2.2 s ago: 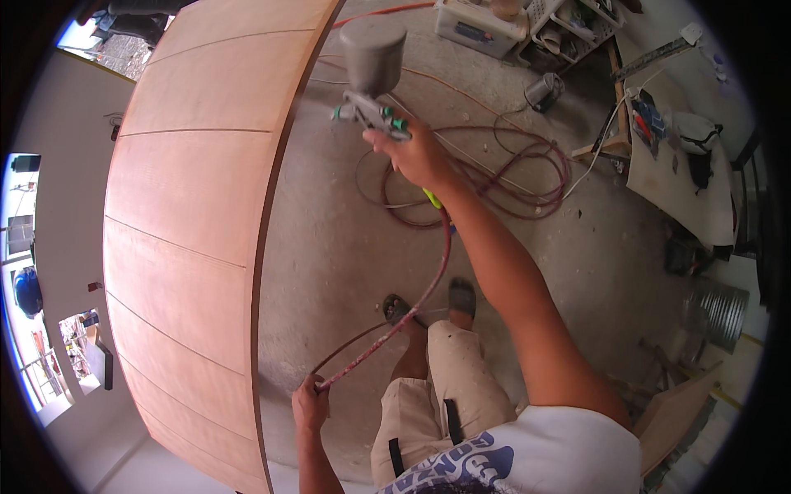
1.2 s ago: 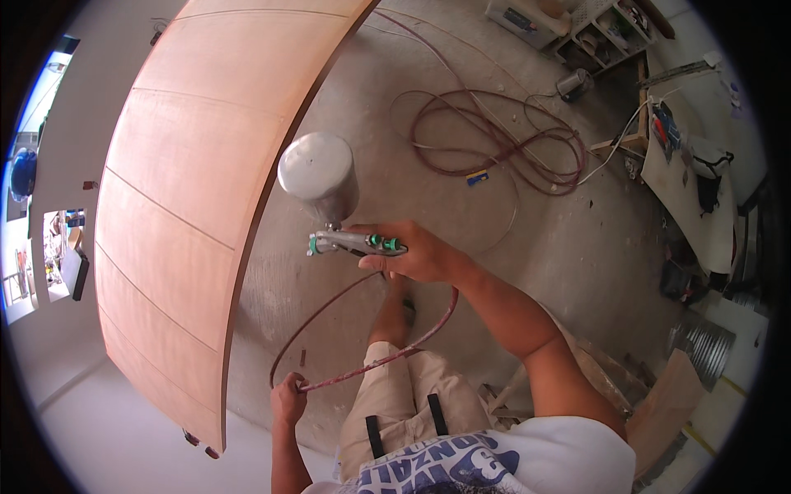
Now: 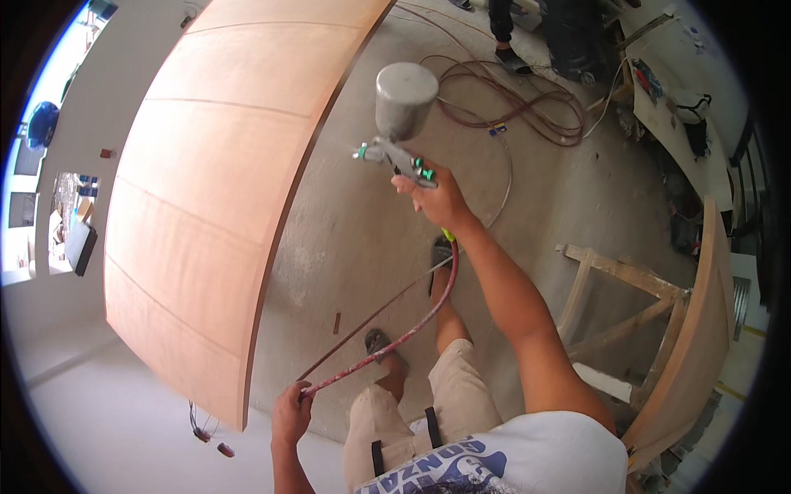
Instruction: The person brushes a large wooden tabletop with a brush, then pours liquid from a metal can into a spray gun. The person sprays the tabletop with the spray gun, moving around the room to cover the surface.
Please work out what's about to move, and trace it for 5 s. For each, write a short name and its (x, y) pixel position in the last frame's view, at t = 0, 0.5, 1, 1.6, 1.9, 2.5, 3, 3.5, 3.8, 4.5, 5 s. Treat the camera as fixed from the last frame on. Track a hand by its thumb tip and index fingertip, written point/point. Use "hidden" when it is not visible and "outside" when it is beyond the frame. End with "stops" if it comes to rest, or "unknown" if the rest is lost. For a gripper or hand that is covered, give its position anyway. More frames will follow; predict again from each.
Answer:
metal spray gun with paint cup: (395, 138) (346, 255) (362, 215) (311, 399) (319, 337) (289, 445) (298, 429) (290, 460) (297, 445) outside outside
long red air hose: (405, 336) (392, 408) (370, 410) (373, 476) (354, 466) outside outside outside outside outside outside
left hand: (311, 396)/(309, 388) (317, 448)/(316, 442) (324, 466)/(321, 461) outside/(327, 489) outside/(323, 490) outside outside outside outside outside outside
right hand: (395, 182)/(395, 156) (359, 300)/(357, 268) (352, 258)/(359, 229) (333, 425)/(323, 400) (318, 363)/(323, 343) (309, 465)/(302, 449) (312, 441)/(313, 430) (312, 474)/(297, 460) (320, 463)/(309, 446) outside outside

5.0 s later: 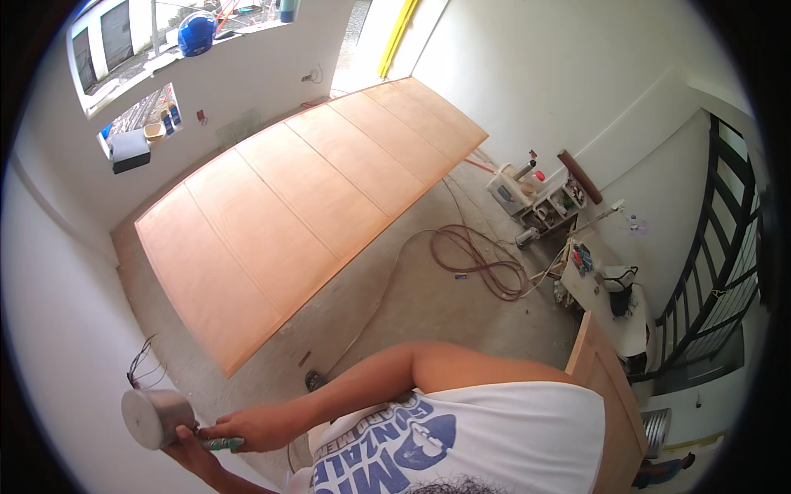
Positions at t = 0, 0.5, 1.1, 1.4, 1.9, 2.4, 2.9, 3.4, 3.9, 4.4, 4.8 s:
metal spray gun with paint cup: (185, 432) (188, 400) (165, 254) (228, 331) (193, 346) (125, 240) (119, 196) (148, 274) (212, 353) (149, 249) (130, 194)
long red air hose: (292, 454) (343, 356) (356, 296) (385, 285) (340, 290) (255, 251) (233, 238) (283, 268) (343, 295) (293, 253) (253, 231)
left hand: (176, 427)/(155, 418) (292, 414)/(278, 415) (428, 364)/(432, 369) (450, 352)/(453, 356) (423, 357)/(435, 360) (337, 348)/(352, 360) (291, 331)/(302, 345) (359, 372)/(374, 380) (407, 375)/(420, 380) (351, 346)/(360, 358) (303, 314)/(306, 323)
right hand: (240, 455)/(198, 433) (246, 416)/(198, 403) (200, 285)/(193, 277) (261, 334)/(246, 330) (218, 345)/(206, 343) (140, 247)/(134, 244) (130, 205)/(122, 198) (166, 277)/(165, 274) (232, 345)/(229, 341) (169, 254)/(160, 251) (143, 203)/(133, 197)

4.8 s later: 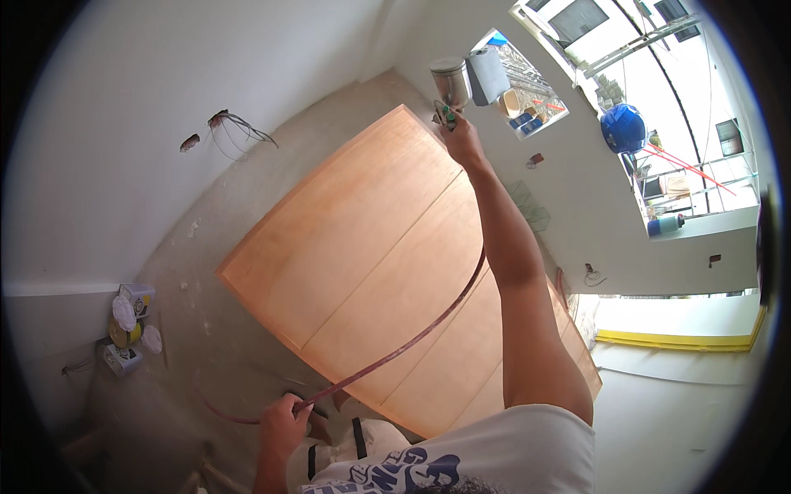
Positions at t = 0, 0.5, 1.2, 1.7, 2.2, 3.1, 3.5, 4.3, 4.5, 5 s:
metal spray gun with paint cup: (449, 104) (415, 155) (275, 331) (419, 165) (474, 131) (297, 355) (400, 243) (476, 180) (432, 232) (327, 383)
long red air hose: (418, 337) (411, 381) (377, 461) (410, 395) (428, 359) (394, 472) (420, 434) (448, 400) (430, 437) (405, 485)
left hand: (311, 407)/(300, 409) (287, 430)/(278, 427) (277, 475)/(268, 473) (296, 436)/(286, 432) (312, 415)/(303, 411) (288, 479)/(277, 476) (301, 452)/(291, 448) (320, 434)/(312, 425) (309, 457)/(300, 452) (299, 486)/(290, 483)
right hand: (440, 127)/(445, 109) (412, 187)/(415, 181) (294, 367)/(299, 352) (414, 202)/(417, 184) (465, 154)/(470, 138) (321, 387)/(324, 374) (403, 282)/(402, 262) (469, 208)/(471, 192) (433, 269)/(433, 253) (347, 411)/(350, 398)

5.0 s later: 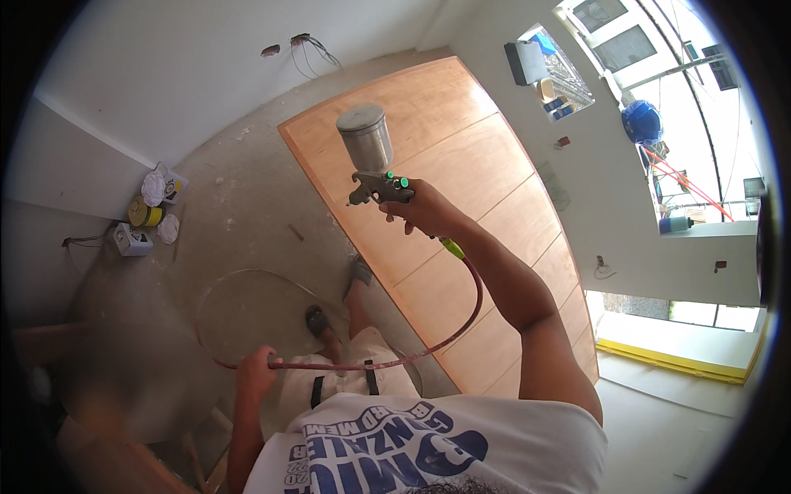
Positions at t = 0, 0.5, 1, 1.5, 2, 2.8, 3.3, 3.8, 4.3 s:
metal spray gun with paint cup: (373, 172) (472, 125) (523, 95) (497, 115) (379, 188) (506, 127) (542, 117) (483, 157) (413, 223)
long red air hose: (409, 359) (454, 300) (483, 234) (466, 271) (400, 375) (481, 293) (499, 260) (468, 340) (431, 393)
left hand: (280, 361)/(271, 355) (324, 316)/(315, 308) (376, 260)/(369, 247) (326, 292)/(320, 278) (268, 361)/(259, 350) (361, 306)/(350, 294) (393, 280)/(386, 265) (331, 344)/(320, 330) (291, 376)/(280, 363)
right hand: (383, 205)/(386, 203) (469, 149)/(468, 142) (515, 110)/(520, 101) (491, 134)/(492, 129) (382, 221)/(383, 211) (501, 148)/(504, 137) (534, 131)/(538, 121) (482, 185)/(481, 175) (422, 256)/(421, 250)

